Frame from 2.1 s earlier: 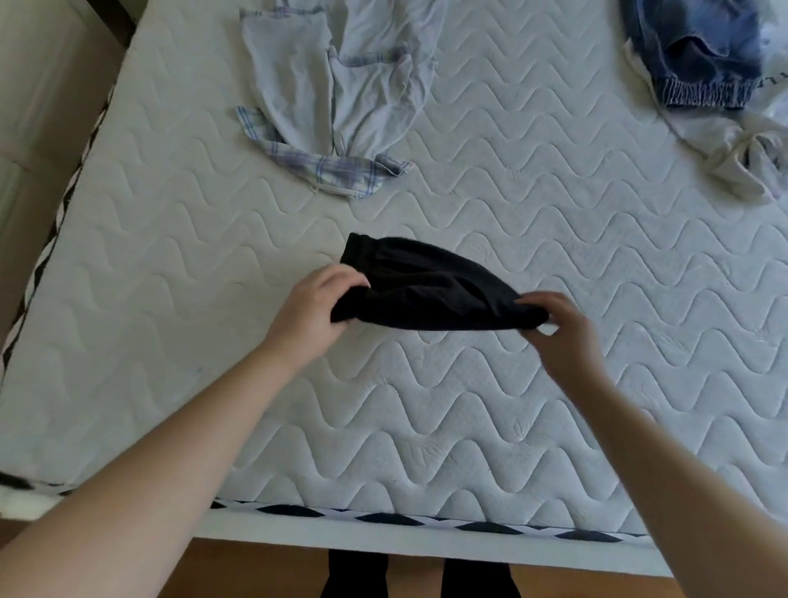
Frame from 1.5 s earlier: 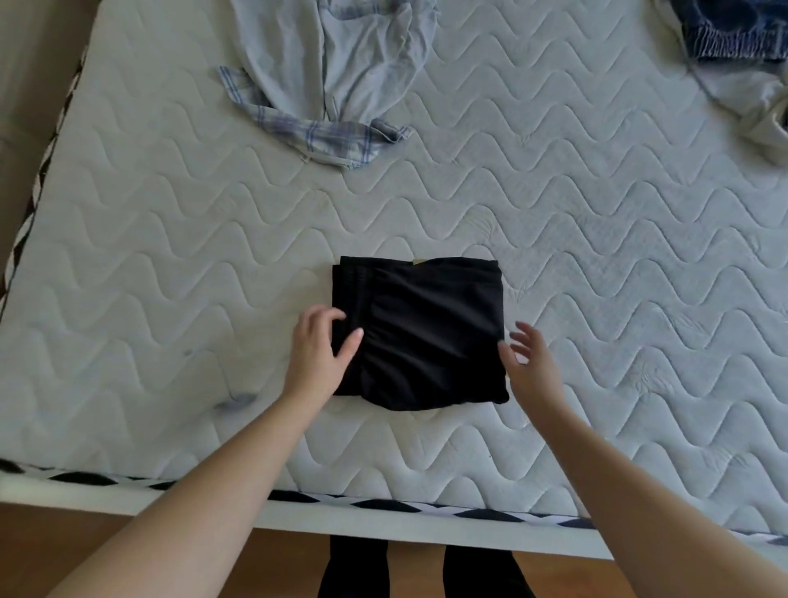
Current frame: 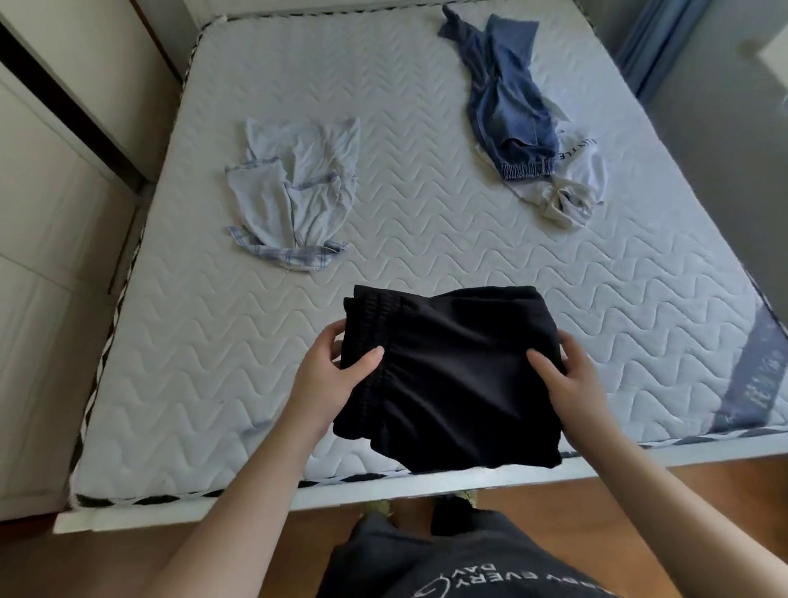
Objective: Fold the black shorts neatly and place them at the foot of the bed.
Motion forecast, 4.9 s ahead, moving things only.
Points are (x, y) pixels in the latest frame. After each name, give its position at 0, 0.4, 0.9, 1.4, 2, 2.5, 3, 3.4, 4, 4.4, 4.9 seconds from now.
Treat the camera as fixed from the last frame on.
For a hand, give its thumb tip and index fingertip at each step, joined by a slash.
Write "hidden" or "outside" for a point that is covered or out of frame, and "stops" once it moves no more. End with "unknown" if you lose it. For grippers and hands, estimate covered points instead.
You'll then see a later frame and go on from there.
black shorts: (453, 376) (522, 424) outside outside outside outside outside outside outside outside (746, 203)
left hand: (382, 348)/(360, 318) (455, 363)/(442, 323) outside outside outside outside outside outside outside outside (743, 180)/(731, 164)
right hand: (528, 349)/(532, 332) (647, 463)/(676, 427) outside outside outside outside outside outside outside outside outside

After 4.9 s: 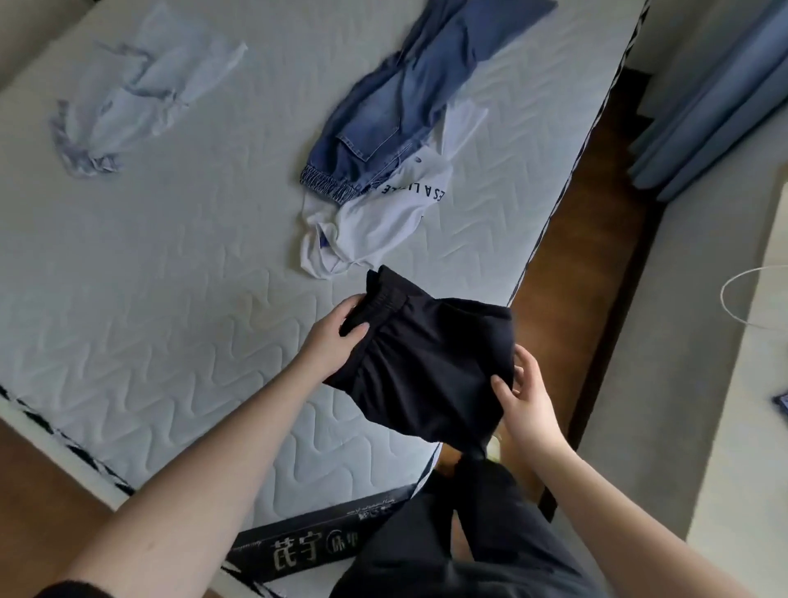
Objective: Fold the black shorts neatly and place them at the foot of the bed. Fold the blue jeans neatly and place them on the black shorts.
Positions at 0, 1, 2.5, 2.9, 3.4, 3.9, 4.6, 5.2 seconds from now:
black shorts: (427, 360) (404, 349) (393, 355) (404, 357) stops
left hand: (367, 324)/(370, 296) (363, 349)/(349, 332) (369, 317)/(374, 296) (360, 372)/(359, 345) (344, 351)/(343, 319) (378, 342)/(368, 296) (633, 207)/(612, 144) (619, 105)/(589, 60)
right hand: (492, 375)/(504, 343) (425, 394)/(429, 400) (433, 346)/(436, 321) (400, 401)/(402, 372) (421, 384)/(425, 354) (507, 335)/(507, 287) (782, 206)/(787, 160) (716, 105)/(721, 63)

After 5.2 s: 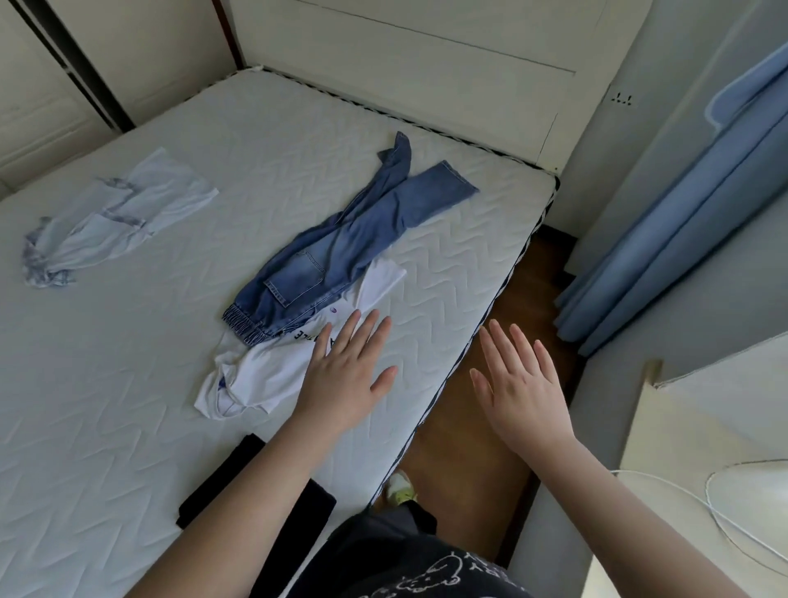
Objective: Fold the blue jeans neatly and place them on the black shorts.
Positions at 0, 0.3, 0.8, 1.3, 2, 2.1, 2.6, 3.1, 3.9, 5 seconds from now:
blue jeans: (342, 247) (342, 247) (342, 247) (342, 247) (342, 247) (342, 247) (340, 252) (345, 252) (340, 229) (316, 57)
left hand: (391, 364)/(382, 317) (359, 294)/(346, 269) (295, 276)/(276, 255) (269, 292)/(243, 271) (260, 335)/(245, 335) (250, 337)/(249, 341) (252, 327)/(254, 330) (275, 314)/(271, 330) (275, 241)/(272, 245) outside
right hand: (475, 370)/(488, 331) (435, 288)/(443, 253) (357, 234)/(351, 207) (308, 239)/(293, 222) (277, 327)/(262, 312) (276, 330)/(260, 317) (276, 330)/(263, 320) (276, 295)/(273, 296) (302, 187)/(310, 185) outside

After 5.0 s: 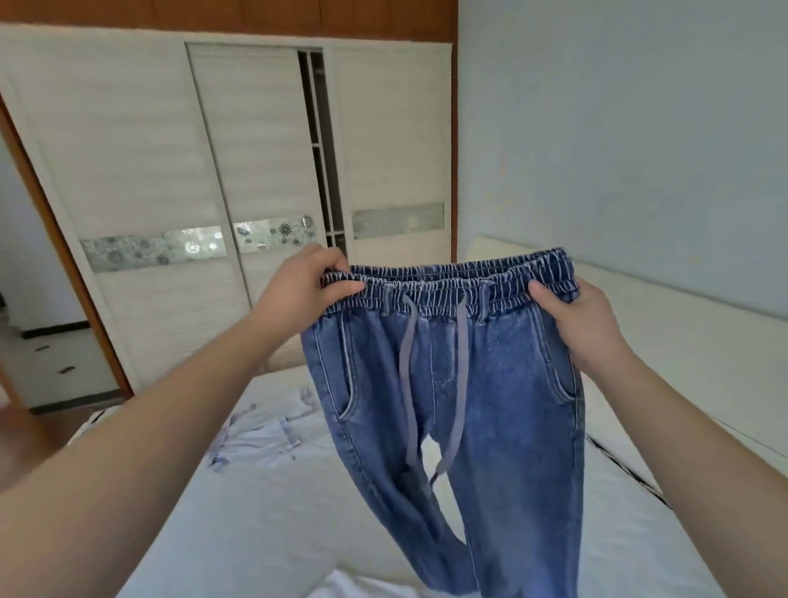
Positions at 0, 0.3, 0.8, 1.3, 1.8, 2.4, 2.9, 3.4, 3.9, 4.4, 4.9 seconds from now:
blue jeans: (462, 425) (426, 400) (393, 411) (386, 415) (397, 401) (410, 429) (409, 447) (406, 453) (412, 469) (409, 480) (401, 462)
left hand: (360, 285)/(344, 279) (328, 238)/(319, 192) (278, 230)/(287, 240) (250, 300)/(278, 269) (298, 246)/(307, 261) (362, 239)/(370, 269) (432, 278)/(412, 296) (402, 329)/(418, 318) (429, 385)/(421, 320) (419, 338)/(409, 303) (414, 301)/(402, 266)
right hand: (527, 282)/(528, 281) (527, 232)/(522, 235) (500, 265)/(491, 224) (509, 244)/(528, 254) (472, 234)/(475, 240) (416, 248)/(400, 222) (406, 330)/(416, 295) (456, 349)/(453, 316) (429, 336)/(437, 309) (524, 447)/(511, 468) (519, 482)/(490, 543)

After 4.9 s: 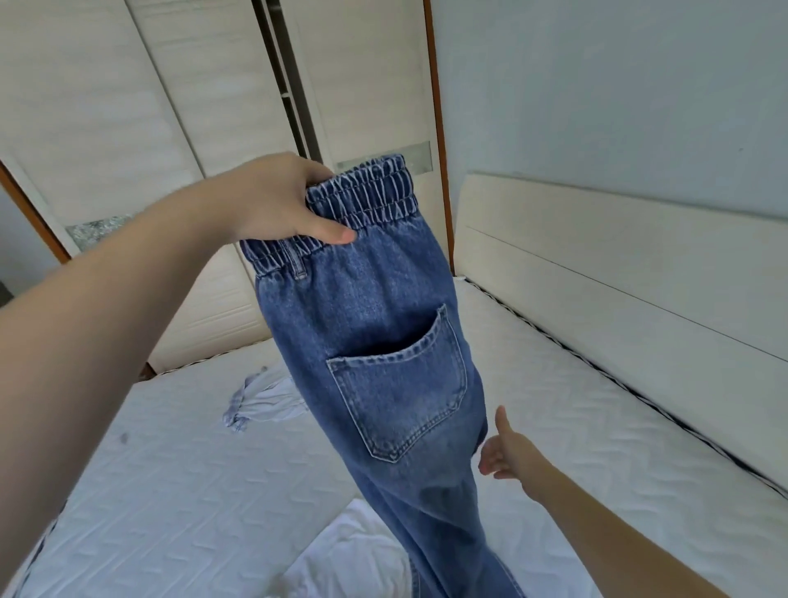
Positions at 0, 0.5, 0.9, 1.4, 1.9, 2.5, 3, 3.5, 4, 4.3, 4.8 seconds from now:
blue jeans: (396, 401) (395, 404) (385, 407) (469, 348) (590, 341) (759, 413) (611, 504) outside outside outside outside
left hand: (359, 235)/(349, 203) (349, 220)/(337, 189) (330, 233)/(324, 208) (310, 223)/(308, 192) (431, 253)/(419, 213) (624, 338)/(582, 301) (497, 509)/(463, 496) outside outside outside outside
right hand: (500, 403)/(476, 459) (478, 385)/(456, 390) (477, 357)/(435, 360) (557, 278)/(539, 279) (750, 236)/(724, 244) outside (599, 401)/(599, 413) (468, 507)/(479, 519) (377, 597)/(392, 591) outside (366, 590)/(374, 596)

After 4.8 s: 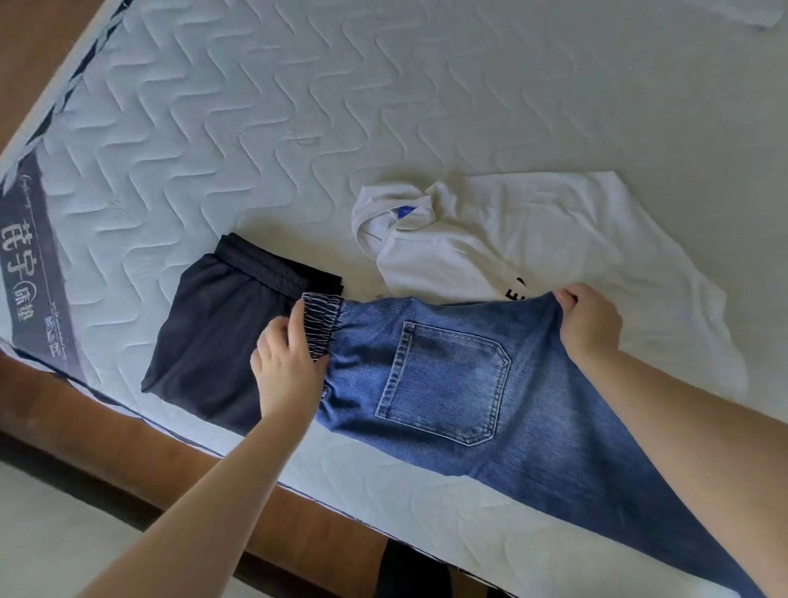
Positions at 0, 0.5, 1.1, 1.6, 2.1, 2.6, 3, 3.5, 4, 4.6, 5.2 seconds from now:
blue jeans: (536, 413) (551, 419) (551, 419) (551, 419) (551, 419) (581, 422) (617, 440) (590, 433) (613, 449) (581, 438) (666, 465)
left hand: (319, 360)/(296, 308) (388, 361)/(389, 322) (364, 362)/(365, 337) (570, 410)/(577, 377) (677, 503)/(742, 482) (781, 529)/outside outside (787, 584)/(775, 548) outside outside/(689, 597) outside
right hand: (565, 289)/(563, 300) (449, 336)/(452, 302) (515, 319)/(529, 284) (644, 426)/(662, 382) (764, 574)/outside outside outside outside outside outside outside

